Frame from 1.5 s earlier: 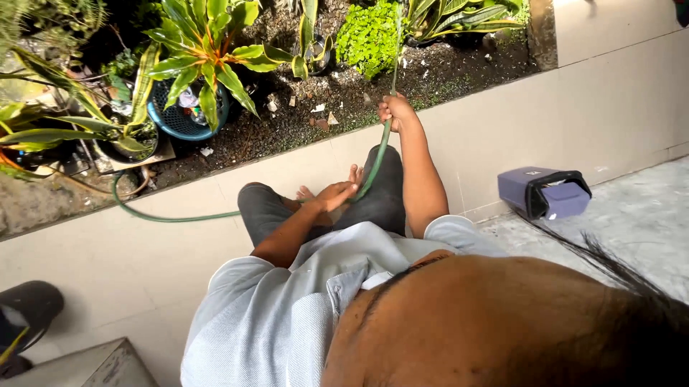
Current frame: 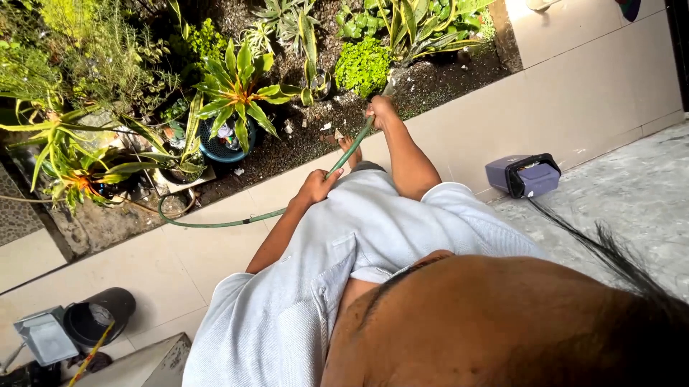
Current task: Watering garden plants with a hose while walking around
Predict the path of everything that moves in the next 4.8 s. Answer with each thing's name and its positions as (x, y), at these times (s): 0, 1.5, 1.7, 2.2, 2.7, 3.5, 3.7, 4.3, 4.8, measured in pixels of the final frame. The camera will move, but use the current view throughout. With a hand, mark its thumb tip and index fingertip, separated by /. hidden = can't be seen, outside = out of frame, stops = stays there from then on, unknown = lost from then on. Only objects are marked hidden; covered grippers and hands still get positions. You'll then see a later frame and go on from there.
green garden hose: (350, 152) (363, 120) (354, 125) (351, 127) (360, 125) stops
left hand: (341, 171)/(328, 192) (359, 140)/(347, 160) (350, 150)/(341, 170) (349, 152)/(342, 173) (355, 147)/(345, 168) stops
right hand: (374, 101)/(375, 99) (396, 55)/(396, 62) (379, 55)/(378, 63) (367, 58)/(367, 65) (380, 57)/(379, 63) (375, 59)/(376, 64) (375, 58)/(376, 64) (372, 55)/(374, 62) (371, 51)/(373, 58)

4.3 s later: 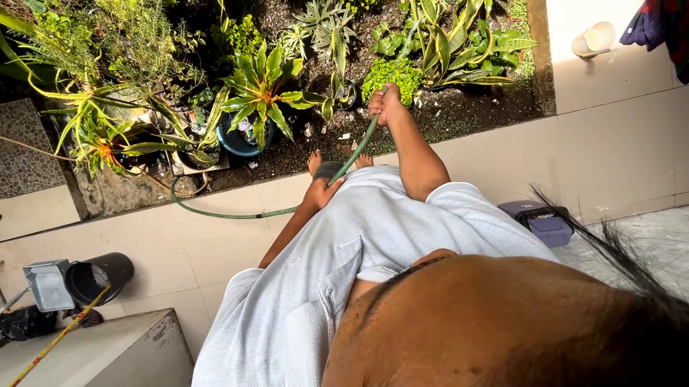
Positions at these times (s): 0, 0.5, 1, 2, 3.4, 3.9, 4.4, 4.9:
green garden hose: (356, 153) (355, 150) (356, 150) (321, 146) (323, 147) (322, 148) (318, 144) (326, 147)
left hand: (344, 177)/(332, 195) (345, 174)/(333, 193) (344, 174)/(332, 192) (302, 168)/(289, 185) (299, 168)/(283, 179) (299, 168)/(283, 181) (301, 170)/(289, 181) (304, 174)/(297, 179)
right hand: (383, 86)/(384, 93) (383, 81)/(384, 89) (386, 83)/(386, 90) (367, 81)/(362, 88) (373, 90)/(365, 96) (372, 88)/(363, 94) (353, 69)/(346, 81) (360, 75)/(353, 87)

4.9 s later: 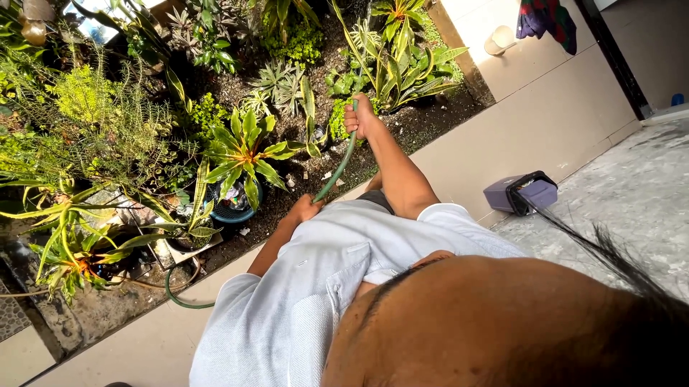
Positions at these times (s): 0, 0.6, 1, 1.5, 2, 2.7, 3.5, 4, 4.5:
green garden hose: (340, 169) (342, 168) (334, 170) (324, 170) (326, 168) (328, 169) (331, 169) stops
right hand: (354, 96)/(352, 108) (357, 97)/(354, 107) (340, 95)/(337, 107) (322, 89)/(321, 103) (331, 94)/(329, 107) (329, 94)/(328, 108) (342, 99)/(338, 111) (351, 101)/(345, 112) (351, 97)/(345, 109)

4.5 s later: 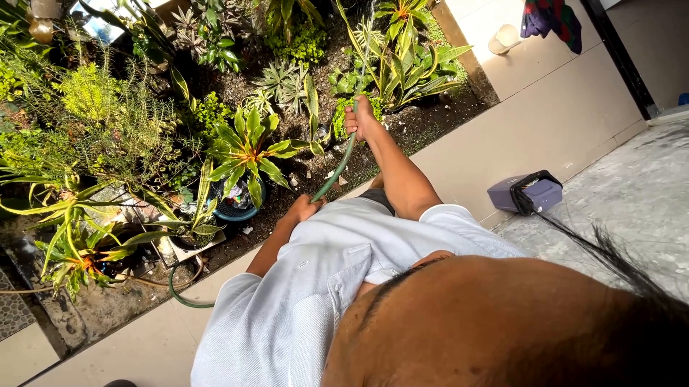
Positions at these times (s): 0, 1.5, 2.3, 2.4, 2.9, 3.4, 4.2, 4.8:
green garden hose: (339, 169) (346, 175) (355, 183) (361, 180) (383, 190) (398, 183) (404, 185) (405, 185)
left hand: (325, 202)/(318, 211) (326, 200)/(317, 209) (337, 207)/(328, 216) (340, 207)/(332, 216) (373, 210)/(367, 220) (391, 202)/(383, 211) (398, 203)/(392, 213) (400, 203)/(394, 213)
right hand: (356, 96)/(350, 108) (384, 124)/(374, 128) (386, 122)/(378, 129) (390, 124)/(383, 130) (405, 135)/(398, 139) (414, 131)/(408, 134) stops

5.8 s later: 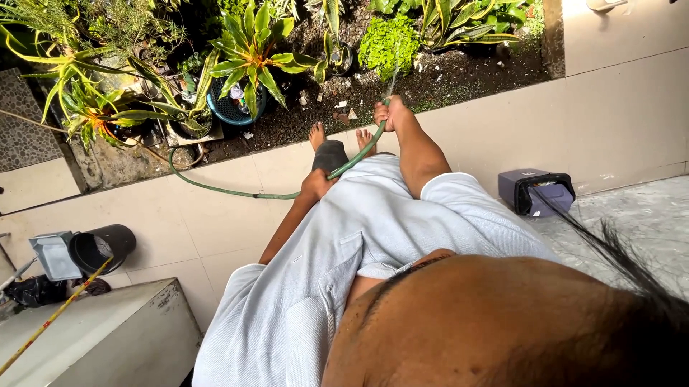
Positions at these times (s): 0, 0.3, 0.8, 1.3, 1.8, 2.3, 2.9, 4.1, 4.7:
right hand: (385, 99)/(377, 103) (381, 101)/(374, 104) (383, 101)/(376, 104) (386, 100)/(378, 103) (384, 99)/(376, 102) (390, 108)/(382, 109) (396, 100)/(387, 105) (397, 106)/(387, 110) (391, 97)/(382, 102)

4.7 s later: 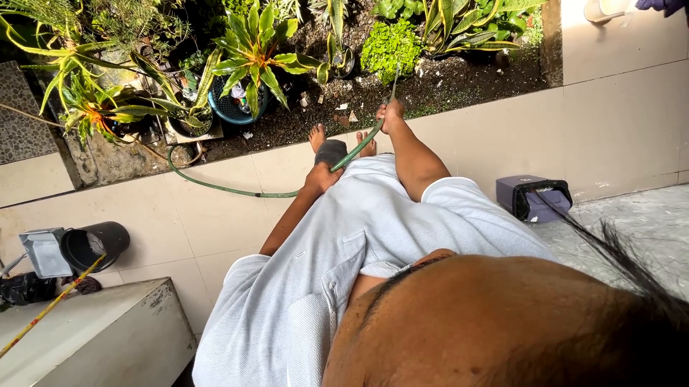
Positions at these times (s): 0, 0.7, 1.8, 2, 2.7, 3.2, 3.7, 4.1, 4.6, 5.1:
green garden hose: (356, 149) (356, 150) (355, 151) (354, 153) (354, 151) (325, 140) (310, 123) (299, 117) (274, 124) (272, 127)
left hand: (343, 170)/(337, 179) (343, 170)/(338, 178) (344, 171)/(338, 180) (343, 171)/(337, 180) (342, 171)/(336, 182) (320, 164)/(321, 172) (311, 146)/(311, 155) (294, 134)/(295, 142) (277, 132)/(279, 145) (275, 131)/(273, 146)
right hand: (394, 99)/(385, 103) (394, 101)/(384, 104) (391, 101)/(382, 104) (391, 102)/(383, 105) (374, 99)/(377, 99) (339, 108)/(342, 115) (396, 116)/(393, 121) (316, 98)/(317, 109) (268, 101)/(271, 106) (272, 100)/(275, 102)

